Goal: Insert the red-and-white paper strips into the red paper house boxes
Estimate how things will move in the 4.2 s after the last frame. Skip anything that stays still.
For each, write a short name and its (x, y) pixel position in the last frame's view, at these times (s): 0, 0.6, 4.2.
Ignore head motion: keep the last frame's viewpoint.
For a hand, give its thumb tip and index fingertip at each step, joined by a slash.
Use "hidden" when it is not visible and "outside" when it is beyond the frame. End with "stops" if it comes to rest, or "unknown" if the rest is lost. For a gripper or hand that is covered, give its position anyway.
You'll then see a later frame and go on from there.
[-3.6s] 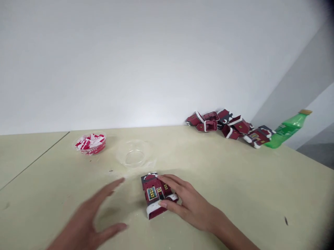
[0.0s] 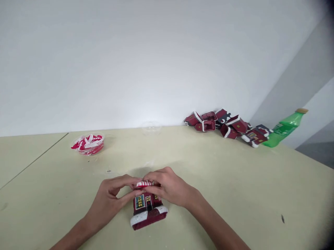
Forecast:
red paper house box with white base: (205, 126) (205, 126) (194, 138)
red-and-white paper strip: (144, 184) (138, 191) hidden
left hand: (140, 189)/(141, 183) (132, 192)/(140, 188) (123, 161)/(127, 156)
right hand: (140, 190)/(140, 189) (143, 192)/(138, 192) (196, 144)/(197, 133)

